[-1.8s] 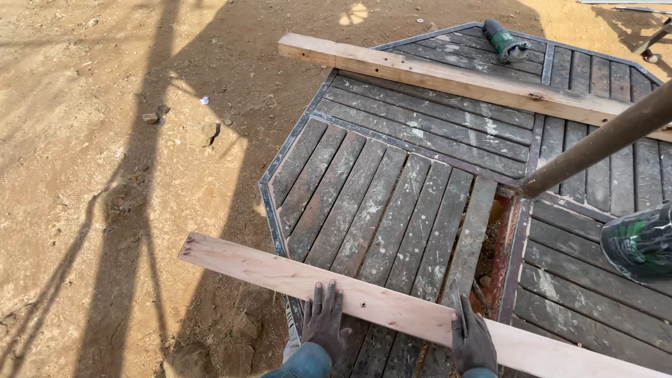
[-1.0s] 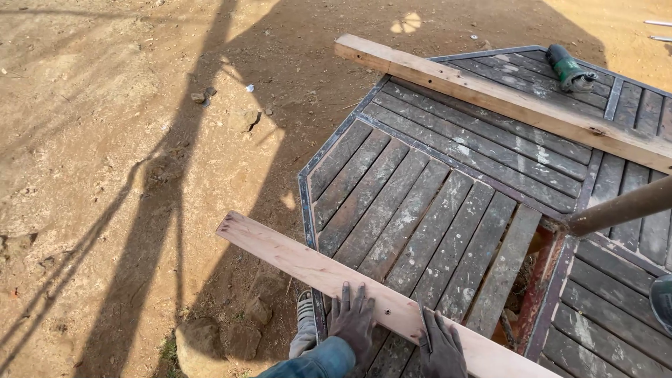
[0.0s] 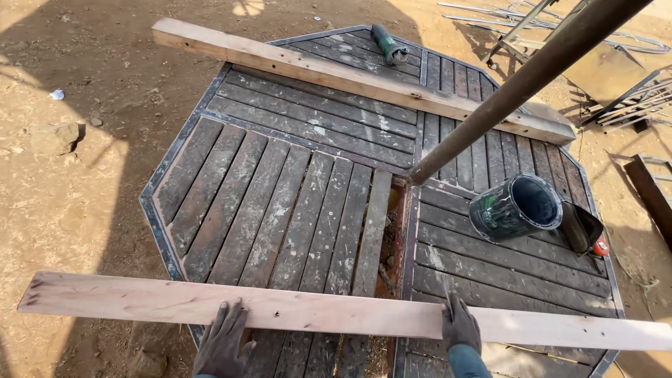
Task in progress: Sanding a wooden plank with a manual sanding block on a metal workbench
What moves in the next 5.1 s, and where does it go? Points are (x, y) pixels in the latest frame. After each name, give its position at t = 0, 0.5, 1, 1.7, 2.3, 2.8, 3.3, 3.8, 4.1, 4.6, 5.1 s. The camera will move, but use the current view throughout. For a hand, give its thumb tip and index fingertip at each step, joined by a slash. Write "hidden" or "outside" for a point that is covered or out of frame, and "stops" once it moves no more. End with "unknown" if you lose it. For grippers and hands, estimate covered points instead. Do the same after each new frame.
dark gray sanding block: (448, 305) (488, 302) (453, 308) (444, 308) (455, 298) (453, 298) (510, 319) (451, 309) (493, 320) hidden hidden
left hand: (255, 345)/(246, 309) (246, 352)/(244, 310) (248, 336)/(245, 300) (338, 336)/(336, 295) (365, 289)/(354, 295) (423, 306)/(413, 305) (422, 298)/(415, 301) (422, 304)/(415, 297) (423, 308)/(416, 290) (426, 306)/(419, 287) (426, 303)/(420, 288)
right hand: (443, 304)/(452, 292) (486, 310)/(493, 303) (450, 325)/(459, 307) (440, 317)/(449, 305) (450, 312)/(457, 298) (450, 312)/(457, 300) (513, 335)/(516, 315) (445, 326)/(445, 308) (499, 354)/(491, 316) (485, 356)/(467, 311) (503, 364)/(485, 328)

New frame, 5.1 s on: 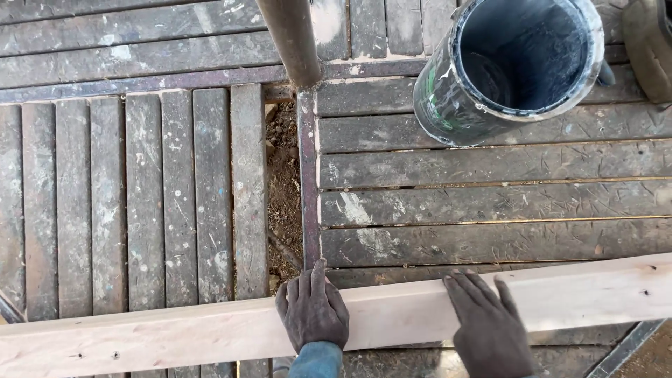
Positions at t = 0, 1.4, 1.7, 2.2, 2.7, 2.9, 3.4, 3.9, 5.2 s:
dark gray sanding block: hidden (536, 263) (475, 271) (515, 276) (611, 257) (615, 255) (583, 256) (587, 248) (598, 250)
left hand: (329, 285)/(324, 261) (328, 286)/(325, 266) (325, 286)/(324, 267) (325, 286)/(323, 266) (322, 282)/(322, 266) (326, 281)/(323, 264) (326, 285)/(323, 265) (324, 277)/(325, 262) (514, 256)/(491, 269)
right hand: (472, 328)/(448, 278) (543, 311)/(530, 263) (469, 328)/(466, 274) (530, 343)/(510, 276) (599, 309)/(602, 252) (605, 290)/(604, 247) (572, 308)/(573, 256) (586, 292)/(584, 254) (591, 277)/(590, 250)

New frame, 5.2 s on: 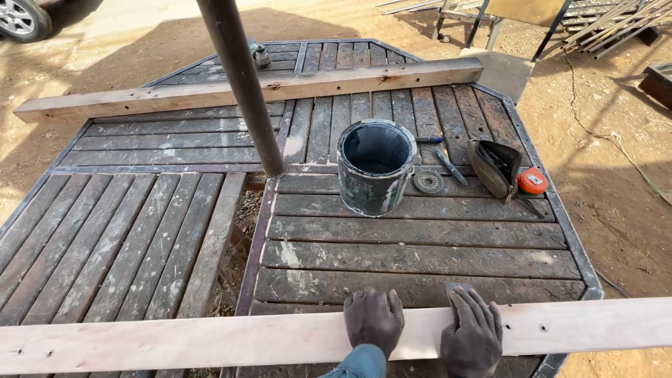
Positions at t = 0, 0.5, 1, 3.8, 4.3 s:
dark gray sanding block: (459, 291) (459, 289) (486, 288) (600, 308) (617, 304)
left hand: (394, 291)/(385, 312) (400, 280)/(393, 303) (401, 279)/(393, 305) (468, 289)/(462, 305) (474, 288)/(468, 305)
right hand: (460, 318)/(454, 291) (458, 317)/(449, 293) (494, 318)/(479, 293) (607, 332)/(598, 319) (598, 346)/(587, 327)

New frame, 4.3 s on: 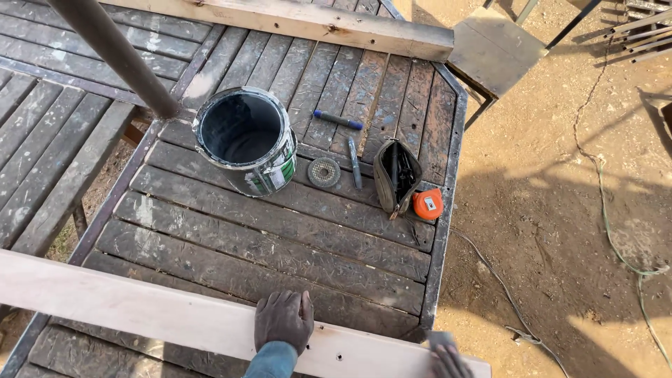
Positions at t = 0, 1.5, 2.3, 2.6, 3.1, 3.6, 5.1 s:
dark gray sanding block: (441, 341) hidden hidden hidden hidden outside hidden
left hand: (306, 295)/(300, 306) (258, 369)/(210, 359) (258, 370)/(220, 359) (271, 376)/(226, 364) stops
right hand: (403, 372)/(406, 351) (327, 320)/(324, 315) (361, 375)/(362, 366) (394, 371)/(395, 360) (424, 365)/(416, 346) (390, 369)/(374, 360) (416, 372)/(401, 371)

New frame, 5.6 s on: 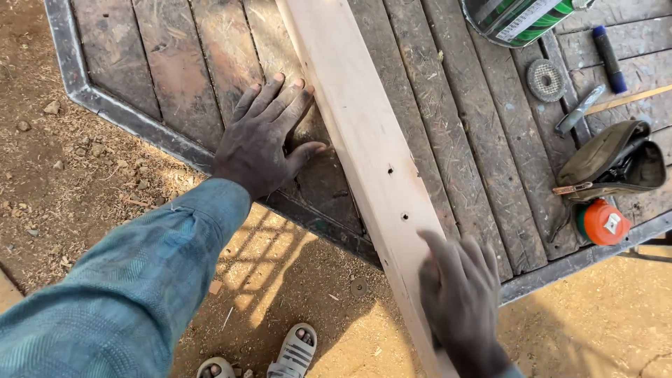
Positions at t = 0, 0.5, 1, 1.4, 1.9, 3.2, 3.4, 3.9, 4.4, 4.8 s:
dark gray sanding block: hidden (387, 203) (409, 234) (408, 243) (408, 254) (366, 128) (359, 106) hidden hidden hidden
left hand: (324, 147)/(302, 92) (319, 143)/(302, 90) (318, 144)/(306, 89) (321, 145)/(309, 89) (320, 144)/(305, 90) (321, 146)/(304, 91) (321, 141)/(304, 92) (316, 139)/(303, 89) (318, 141)/(308, 92) (313, 138)/(304, 92)
right hand: (435, 252)/(421, 233) (361, 123)/(348, 107) (406, 150)/(388, 135) (450, 267)/(439, 248) (407, 174)/(399, 155) (406, 176)/(390, 156) (347, 24)/(335, 8) (373, 150)/(354, 138) unknown

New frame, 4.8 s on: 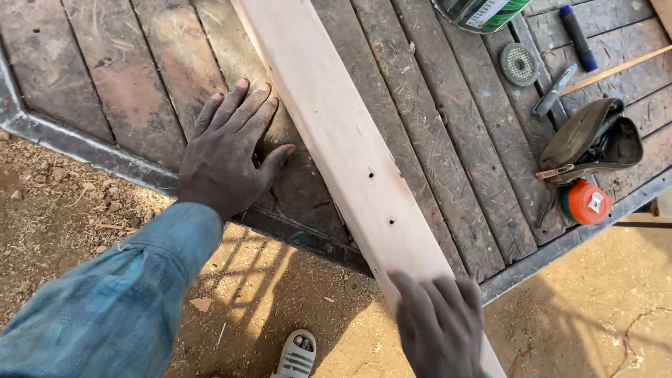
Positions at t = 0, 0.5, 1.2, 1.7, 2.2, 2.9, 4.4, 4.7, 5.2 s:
dark gray sanding block: hidden hidden hidden hidden hidden (386, 245) (336, 138) (310, 90) hidden
left hand: (290, 147)/(276, 99) (292, 149)/(277, 100) (293, 149)/(276, 99) (295, 145)/(278, 96) (294, 145)/(279, 99) (291, 147)/(275, 100) (296, 133)/(246, 42) (293, 107)/(227, 0) (301, 113)/outside
right hand: (404, 295)/(391, 275) (402, 337)/(384, 309) (428, 354)/(409, 330) (453, 350)/(455, 329) unknown

